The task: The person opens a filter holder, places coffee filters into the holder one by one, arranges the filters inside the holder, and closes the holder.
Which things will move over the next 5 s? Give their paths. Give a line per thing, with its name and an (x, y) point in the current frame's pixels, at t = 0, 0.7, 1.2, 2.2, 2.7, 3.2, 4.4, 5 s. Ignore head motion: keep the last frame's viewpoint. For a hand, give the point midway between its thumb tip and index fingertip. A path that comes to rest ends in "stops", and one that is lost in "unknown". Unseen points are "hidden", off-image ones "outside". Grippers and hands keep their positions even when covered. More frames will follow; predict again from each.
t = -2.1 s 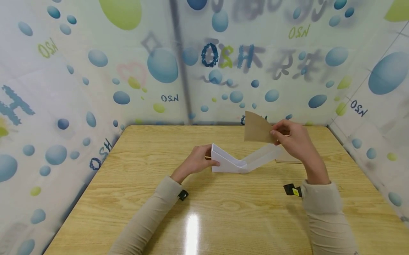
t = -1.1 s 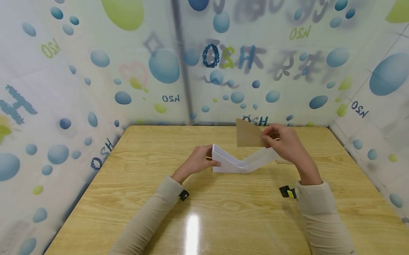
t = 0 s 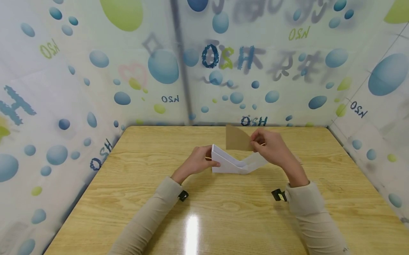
brown paper coffee filter: (236, 140) (231, 142) (228, 144) (225, 148) (224, 149) (224, 151) stops
right hand: (247, 143) (241, 145) (238, 148) (235, 151) (234, 153) (234, 154) (232, 158) (231, 158)

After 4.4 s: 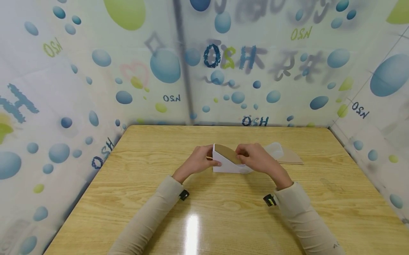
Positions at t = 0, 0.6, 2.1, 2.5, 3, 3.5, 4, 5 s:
right hand: (233, 157) (232, 158) (228, 164) (227, 167) (227, 167) (227, 166) (227, 163) (233, 155)

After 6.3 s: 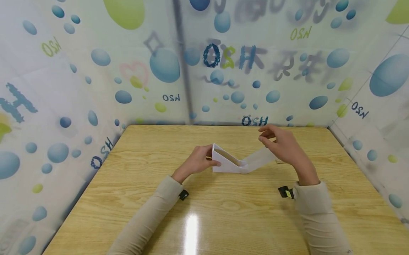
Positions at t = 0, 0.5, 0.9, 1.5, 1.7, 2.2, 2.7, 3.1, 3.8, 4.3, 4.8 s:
right hand: (255, 135) (266, 130) (276, 128) (287, 136) (290, 141) (291, 151) (292, 154) (293, 155) stops

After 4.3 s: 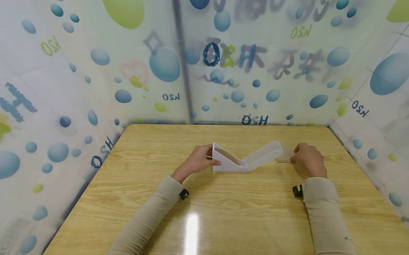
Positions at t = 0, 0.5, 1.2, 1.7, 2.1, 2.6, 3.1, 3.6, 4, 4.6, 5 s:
brown paper coffee filter: (286, 155) (286, 155) (286, 155) (286, 155) (286, 155) (287, 154) (287, 153) (287, 150) (286, 149) (286, 143) (285, 138)
right hand: (292, 156) (292, 157) (291, 157) (292, 154) (292, 154) (295, 151) (297, 149) (299, 147) (299, 147) (297, 142) (295, 140)

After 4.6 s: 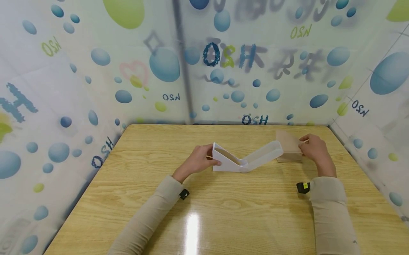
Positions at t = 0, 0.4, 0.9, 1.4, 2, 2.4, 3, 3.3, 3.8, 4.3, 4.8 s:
brown paper coffee filter: (286, 143) (285, 138) (285, 135) (284, 133) (283, 128) (282, 128) (280, 126) (278, 125) (274, 126) (270, 126) (266, 128)
right hand: (297, 142) (295, 140) (294, 139) (294, 137) (293, 133) (292, 132) (290, 129) (289, 129) (285, 129) (282, 130) (277, 131)

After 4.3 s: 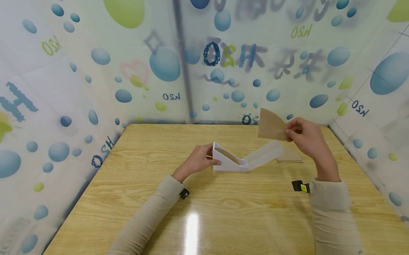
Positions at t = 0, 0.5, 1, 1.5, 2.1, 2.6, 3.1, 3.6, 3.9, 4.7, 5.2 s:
brown paper coffee filter: (270, 126) (266, 127) (261, 130) (255, 132) (248, 135) (245, 137) (239, 140) (236, 140) (234, 141) (227, 143) (225, 145)
right hand: (282, 130) (278, 131) (272, 134) (266, 136) (259, 139) (256, 140) (250, 142) (247, 143) (245, 144) (238, 147) (235, 149)

